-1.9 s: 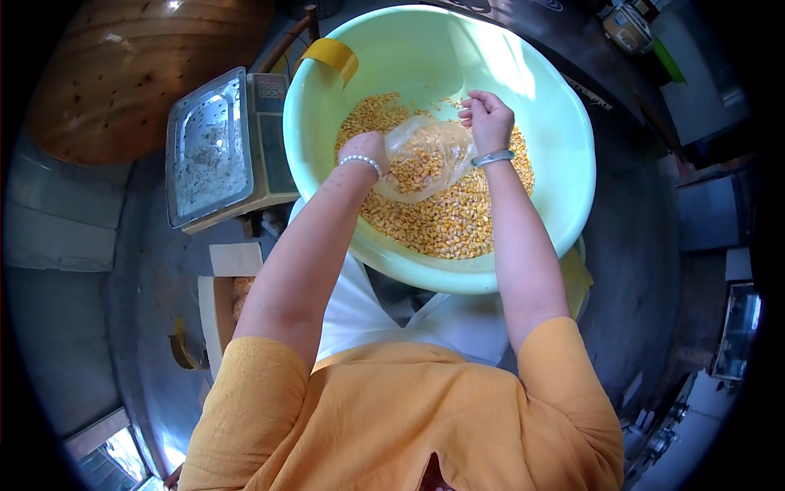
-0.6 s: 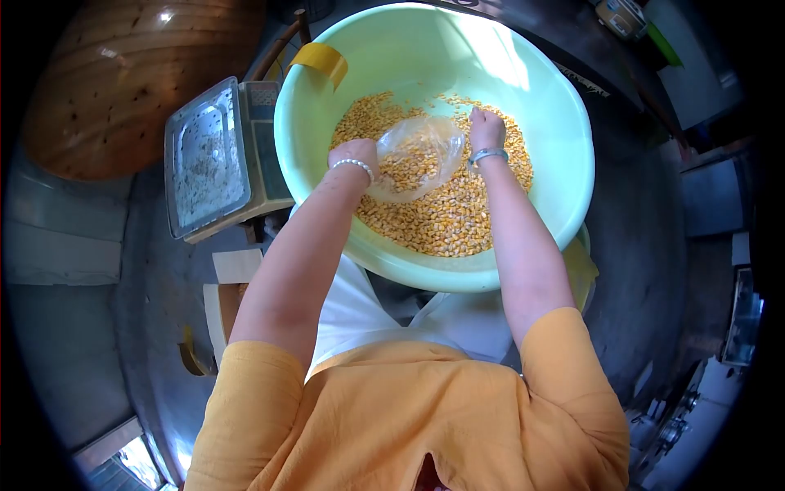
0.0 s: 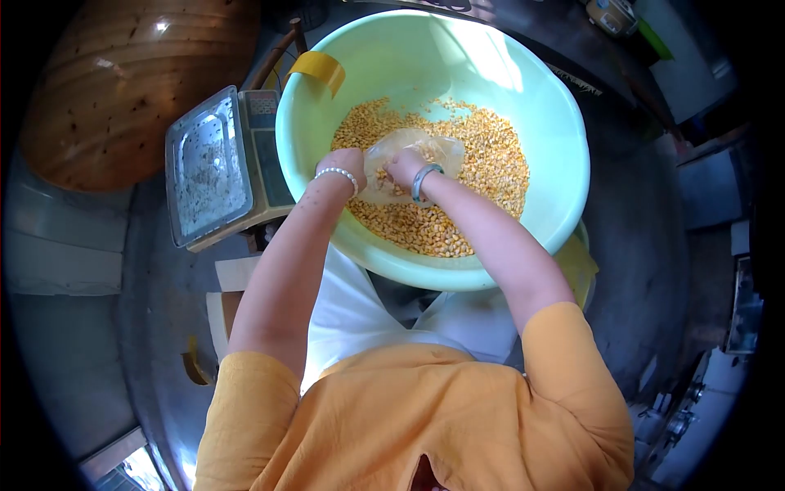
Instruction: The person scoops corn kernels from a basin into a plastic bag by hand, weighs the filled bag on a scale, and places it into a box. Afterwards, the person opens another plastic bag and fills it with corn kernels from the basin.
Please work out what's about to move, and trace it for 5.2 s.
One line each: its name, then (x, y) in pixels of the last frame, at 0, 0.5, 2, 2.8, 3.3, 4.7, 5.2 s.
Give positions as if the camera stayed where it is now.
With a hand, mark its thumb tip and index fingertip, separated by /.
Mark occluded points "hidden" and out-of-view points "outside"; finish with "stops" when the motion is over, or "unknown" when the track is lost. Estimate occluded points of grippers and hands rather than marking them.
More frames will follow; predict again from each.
clear plastic bag of corn kernels: (417, 163) (416, 164) (407, 171) (406, 171) (401, 175) (403, 175) (409, 170)
right hand: (384, 168)/(388, 170) (388, 171)/(379, 167) (437, 158)/(446, 165) (451, 124)/(456, 136) (391, 149)/(406, 160) (414, 145)/(395, 141) (464, 163)/(466, 153)

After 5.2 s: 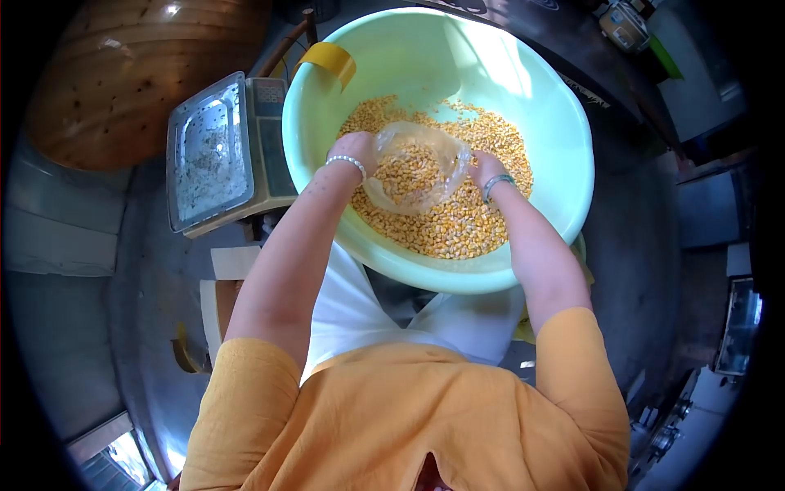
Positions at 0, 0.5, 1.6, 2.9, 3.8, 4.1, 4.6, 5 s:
left hand: (365, 159)/(367, 154) (373, 176)/(363, 160) (364, 168)/(364, 158) (371, 160)/(364, 158) (365, 165)/(366, 156) (369, 163)/(365, 156) (367, 156)/(365, 154) (365, 157)/(366, 153)
right hand: (469, 166)/(472, 156) (454, 167)/(464, 171) (381, 155)/(394, 159) (474, 159)/(476, 152) (452, 168)/(461, 171) (453, 166)/(459, 172) (454, 114)/(453, 123) (390, 141)/(397, 142)

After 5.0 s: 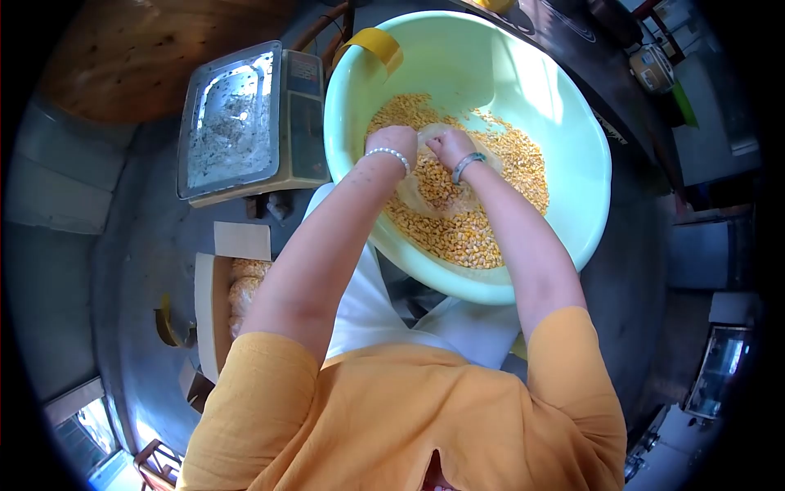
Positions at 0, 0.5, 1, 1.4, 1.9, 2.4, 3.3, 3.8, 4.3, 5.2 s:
clear plastic bag of corn kernels: (442, 178) (440, 176) (441, 172) (448, 174) (448, 174) (450, 170) (459, 171) (451, 169) stops
right hand: (426, 141)/(431, 143) (451, 164)/(440, 155) (451, 174)/(441, 172) (498, 176)/(502, 174) (480, 182)/(485, 187) (496, 168)/(497, 171) (400, 150)/(396, 153) (416, 210)/(393, 189) (516, 157)/(515, 154) (476, 174)/(481, 180)

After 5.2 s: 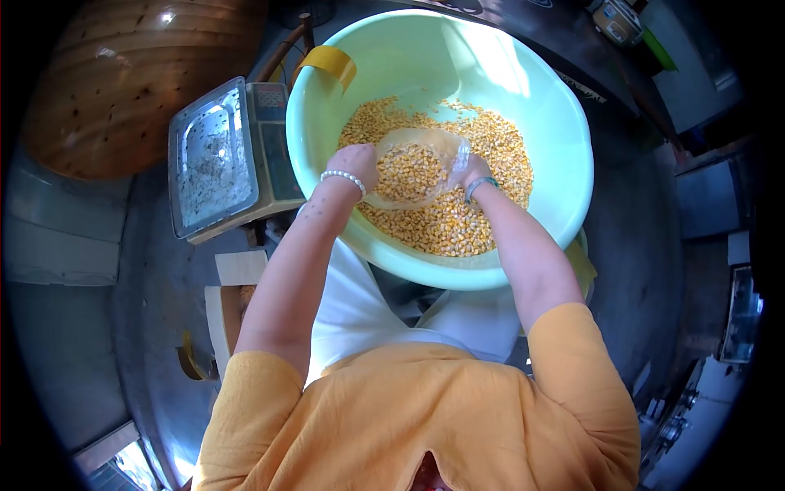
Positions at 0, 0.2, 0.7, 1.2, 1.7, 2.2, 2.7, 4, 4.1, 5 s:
right hand: (450, 164)/(458, 168) (466, 139)/(471, 149) (395, 150)/(407, 156) (416, 141)/(413, 143) (483, 159)/(479, 161) (448, 177)/(459, 180) (451, 173)/(462, 175) (485, 125)/(481, 121) (492, 150)/(493, 150) (461, 177)/(469, 181)

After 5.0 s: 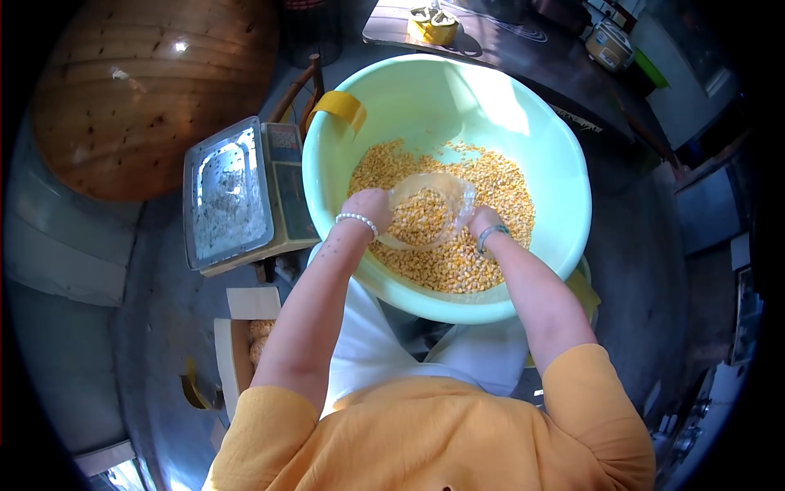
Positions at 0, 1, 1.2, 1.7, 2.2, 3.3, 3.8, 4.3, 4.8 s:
left hand: (383, 210)/(382, 210) (386, 208)/(380, 211) (386, 209)/(381, 210) (386, 210)/(380, 212) (386, 210)/(379, 210) (382, 206)/(375, 207) (382, 201)/(374, 203) (377, 193)/(375, 196) (375, 199)/(373, 195)
right hand: (466, 216)/(473, 220) (436, 186)/(441, 191) (447, 183)/(441, 187) (482, 213)/(483, 216) (460, 222)/(465, 224) (450, 226)/(454, 224) (454, 223)/(462, 223) (462, 171)/(468, 184) (389, 192)/(387, 189)

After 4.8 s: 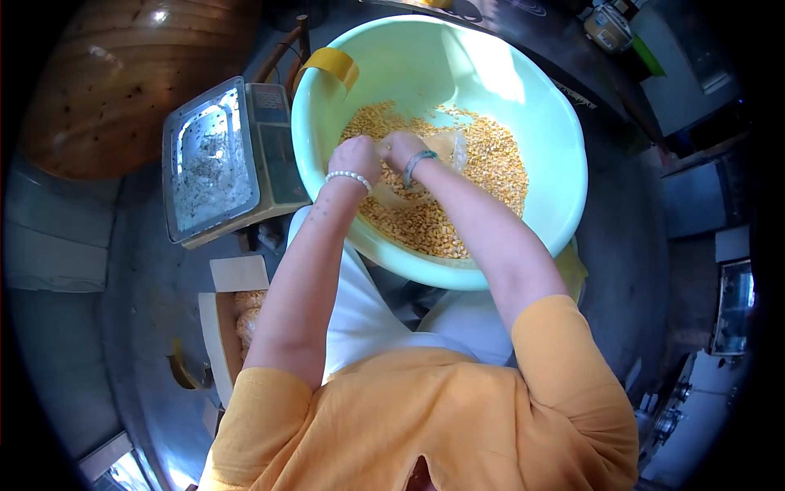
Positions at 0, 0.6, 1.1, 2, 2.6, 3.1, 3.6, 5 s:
right hand: (382, 152)/(380, 150) (486, 151)/(480, 152) (453, 173)/(453, 175) (454, 179)/(456, 183) (476, 130)/(476, 144) (395, 146)/(405, 148) (438, 141)/(428, 146) (430, 248)/(424, 236)

